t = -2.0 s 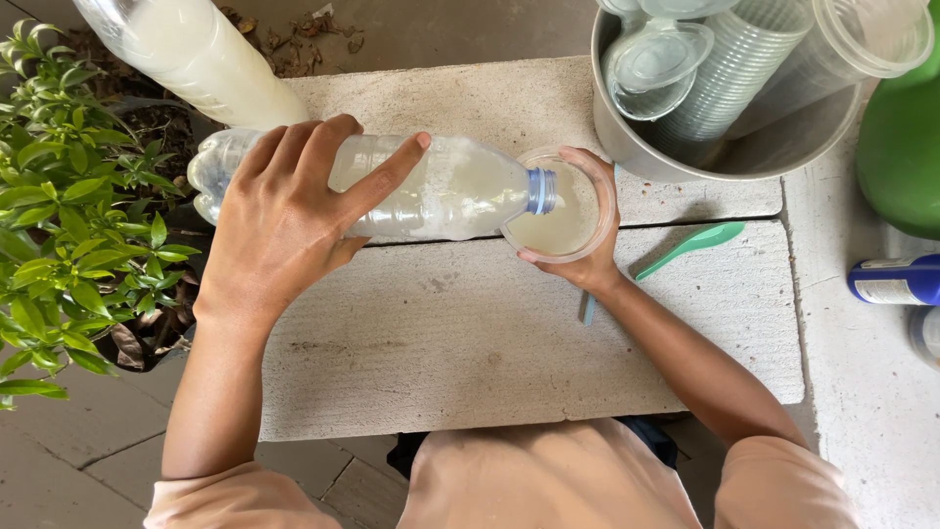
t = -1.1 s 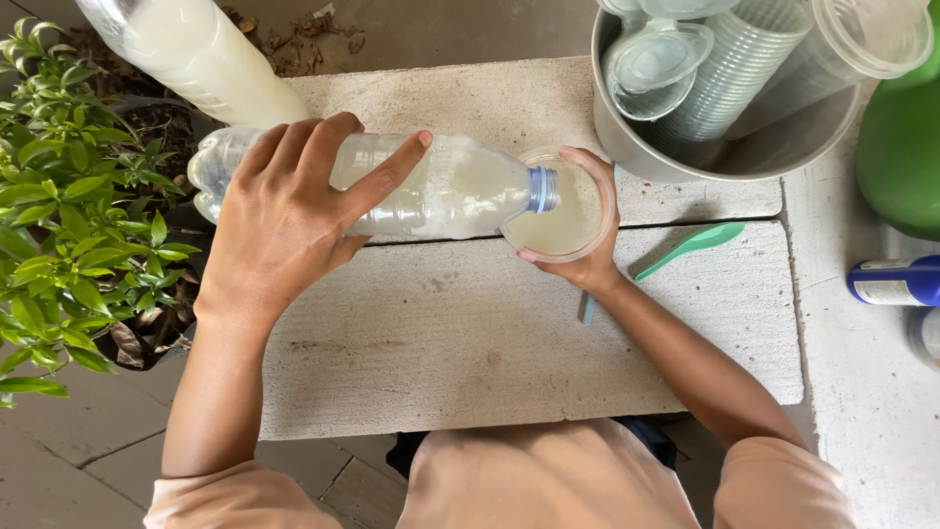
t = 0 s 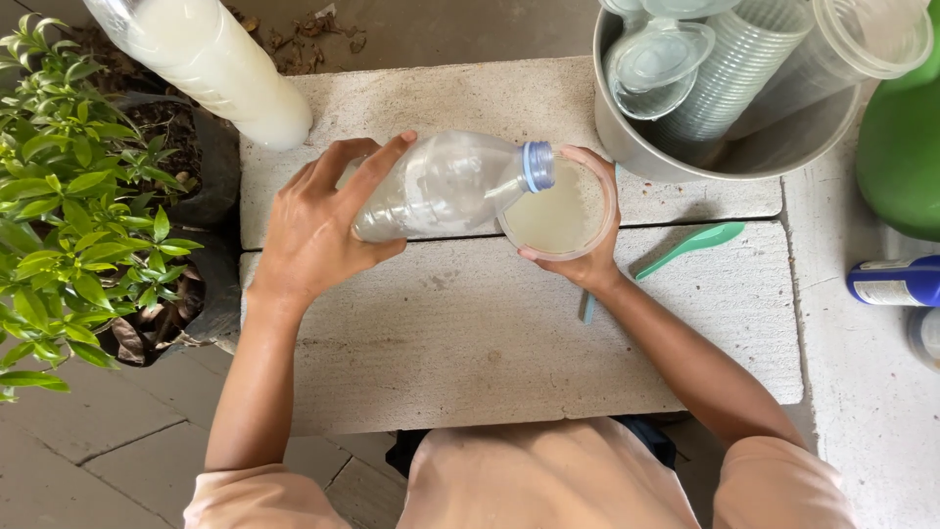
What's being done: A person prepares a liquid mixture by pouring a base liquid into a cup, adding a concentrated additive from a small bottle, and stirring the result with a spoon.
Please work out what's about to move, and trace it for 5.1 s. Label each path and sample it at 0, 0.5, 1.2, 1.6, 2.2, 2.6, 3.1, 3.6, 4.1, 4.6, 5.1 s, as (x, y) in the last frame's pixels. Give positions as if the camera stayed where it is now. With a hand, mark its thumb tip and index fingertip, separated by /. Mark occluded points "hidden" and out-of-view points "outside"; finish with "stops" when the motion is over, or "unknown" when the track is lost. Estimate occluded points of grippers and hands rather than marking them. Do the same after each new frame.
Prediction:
clear plastic bottle with a little cloudy liquid: (429, 188) (392, 194) (400, 215) (403, 229) (432, 245) (441, 255) (497, 330) (509, 358) (503, 362) (505, 330) (389, 192)
light blue bottle cap: hidden hidden hidden hidden hidden (600, 258) (599, 354) (597, 393) (583, 403) (587, 357) (400, 147)
left hand: (400, 230)/(401, 139) (437, 239)/(358, 169) (445, 255)/(362, 197) (451, 277)/(370, 207) (456, 285)/(386, 212) (447, 302)/(404, 208) (458, 365)/(479, 276) (450, 381)/(497, 303) (445, 386)/(494, 307) (450, 369)/(474, 283) (408, 232)/(311, 183)
right hand: (524, 253)/(573, 153) (524, 255)/(584, 149) (560, 285)/(628, 172) (698, 262)/(703, 248) (585, 241)/(594, 227) (600, 277)/(602, 253) (625, 379)/(603, 344) (673, 487)/(585, 427) outside/(573, 420) (561, 384)/(594, 331) (369, 174)/(434, 150)

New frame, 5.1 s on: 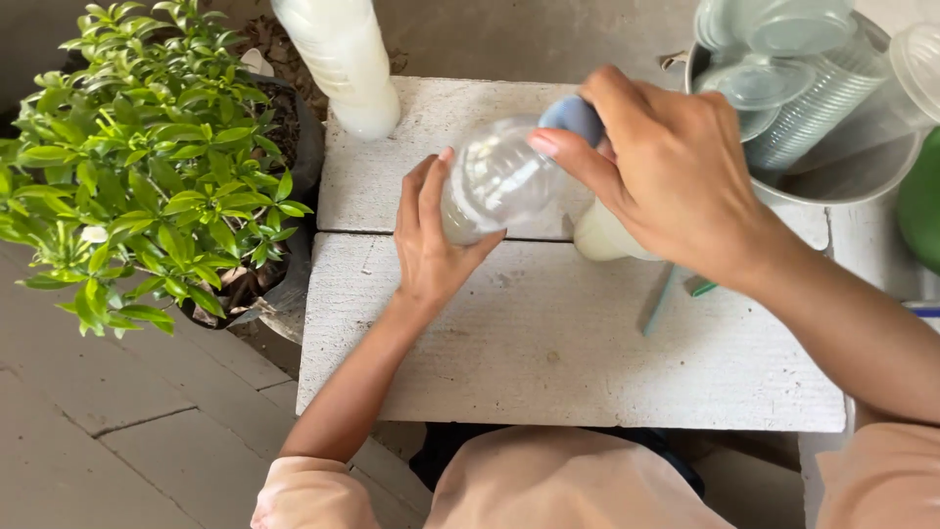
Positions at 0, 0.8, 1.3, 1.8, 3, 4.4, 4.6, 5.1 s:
clear plastic bottle with a little cloudy liquid: (496, 179) (434, 32) (437, 23) (443, 58) stops
light blue bottle cap: (570, 122) outside outside hidden hidden hidden hidden hidden
green plastic spoon: (705, 287) (705, 287) (705, 287) (705, 287) (780, 284) (740, 221) (741, 222) (733, 222)
left hand: (506, 220)/(442, 158) (468, 171)/(392, 130) (480, 182)/(421, 127) (474, 182)/(423, 131) stops
right hand: (536, 144)/(599, 128) outside outside outside/(672, 4) (796, 284)/(788, 273) (779, 205)/(806, 207) (780, 205)/(803, 205) (770, 205)/(794, 201)

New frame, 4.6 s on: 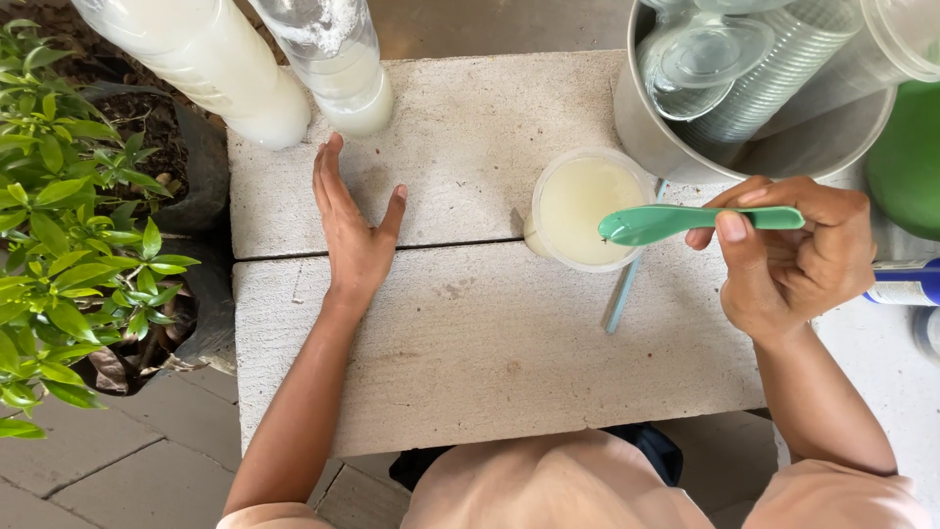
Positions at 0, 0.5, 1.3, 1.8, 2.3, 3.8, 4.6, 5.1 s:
green plastic spoon: (693, 222) (684, 224) (672, 223) (673, 213) (685, 195) (496, 278) (356, 328) (278, 390)
light blue straw: (630, 270) (630, 270) (630, 270) (630, 270) (630, 270) (630, 270) (785, 360) (197, 377)
left hand: (399, 188)/(335, 140) (399, 189)/(334, 139) (399, 188)/(336, 140) (399, 189)/(336, 140) (398, 188)/(336, 140) (522, 315)/(516, 323) (374, 355)/(368, 394) (295, 417)/(303, 439)
right hand: (734, 208)/(760, 206) (722, 210)/(749, 203) (710, 208)/(732, 199) (714, 186)/(732, 186) (746, 176)/(759, 181) (576, 382)/(577, 338) (733, 421)/(723, 403) (317, 387)/(256, 392)

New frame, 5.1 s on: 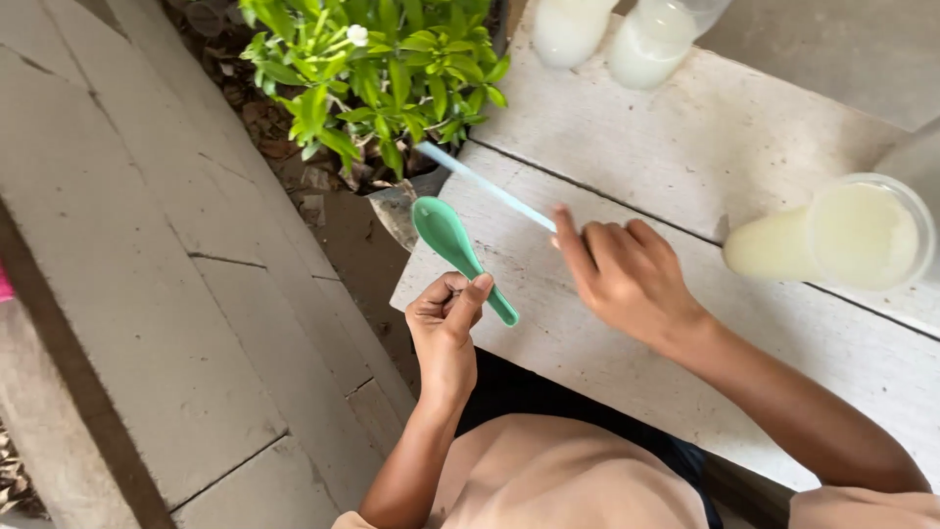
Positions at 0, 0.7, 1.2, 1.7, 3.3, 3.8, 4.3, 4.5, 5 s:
green plastic spoon: (463, 257) (537, 254) (619, 244) (714, 358) (894, 344) stops
light blue straw: (492, 190) (669, 292) (793, 354) (812, 325) stops
small blue bottle with white label: outside outside outside outside outside (929, 429) outside (935, 396) outside
left hand: (486, 281)/(482, 302) (567, 275)/(545, 306) (672, 269)/(657, 292) (820, 380)/(813, 385) (798, 374)/(826, 371) (751, 338)/(770, 336) (748, 330)/(773, 328) stops
right hand: (592, 245)/(547, 222) (756, 340)/(760, 325) (846, 396)/(869, 382) (782, 411)/(797, 381) outside outside (936, 482)/outside (906, 438)/outside (929, 417)/outside

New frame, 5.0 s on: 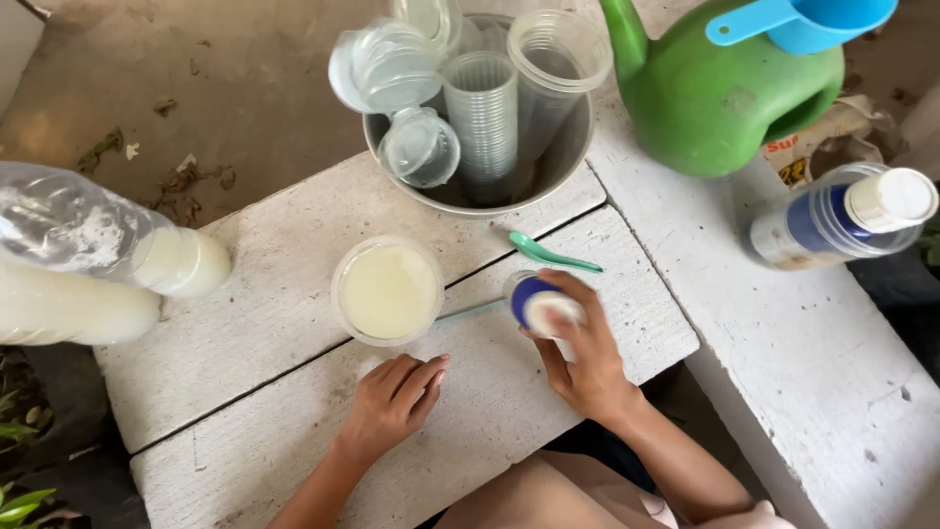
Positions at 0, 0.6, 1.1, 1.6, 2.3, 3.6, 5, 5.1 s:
small blue bottle with white label: (532, 298) (595, 361) (562, 352) (573, 348) (518, 308) (468, 352) (444, 375) (443, 375)
small white bottle cap: (552, 313) (686, 468) (640, 418) (639, 419) (544, 298) (514, 318) (493, 358) (491, 359)
left hand: (437, 373)/(444, 359) (436, 376)/(444, 368) (432, 370)/(437, 363) (432, 374)/(437, 361) (432, 371)/(439, 356) (440, 393)/(417, 349) (435, 419)/(428, 362) (435, 420)/(428, 362)
right hand: (542, 350)/(561, 294) (600, 364)/(600, 354) (508, 347)/(573, 339) (518, 372)/(582, 360) (485, 321)/(506, 292) (514, 308)/(513, 301) (497, 370)/(481, 334) (497, 375)/(480, 343)

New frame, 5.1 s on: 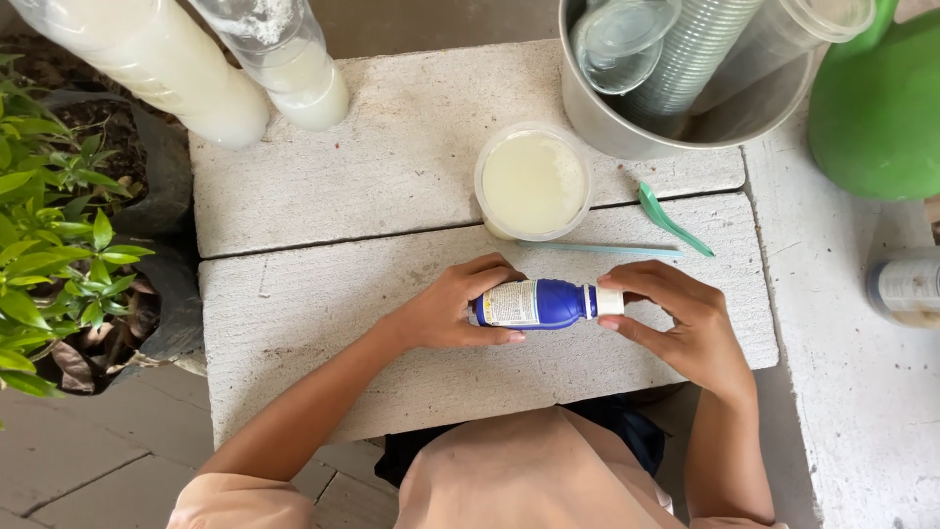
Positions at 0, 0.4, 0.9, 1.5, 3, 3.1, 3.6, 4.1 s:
green plastic spoon: (670, 222) (670, 222) (670, 222) (671, 226) (597, 170) (597, 169) (596, 162) (597, 170)
small blue bottle with white label: (532, 303) (537, 301) (543, 305) (542, 304) (435, 198) (434, 196) (438, 198) (441, 202)
small white bottle cap: (608, 300) (653, 272) (608, 214) stops
left hand: (523, 340)/(530, 283) (513, 340)/(529, 286) (517, 341)/(539, 278) (515, 341)/(539, 276) (417, 248)/(376, 177) (416, 247)/(376, 176) (417, 246)/(380, 174) (418, 249)/(387, 175)
right hand: (606, 319)/(602, 281) (640, 280)/(649, 270) (644, 232)/(651, 197) (706, 249)/(702, 243) (648, 147)/(650, 142) (645, 148)/(643, 145) (647, 142)/(633, 154) (646, 145)/(631, 162)

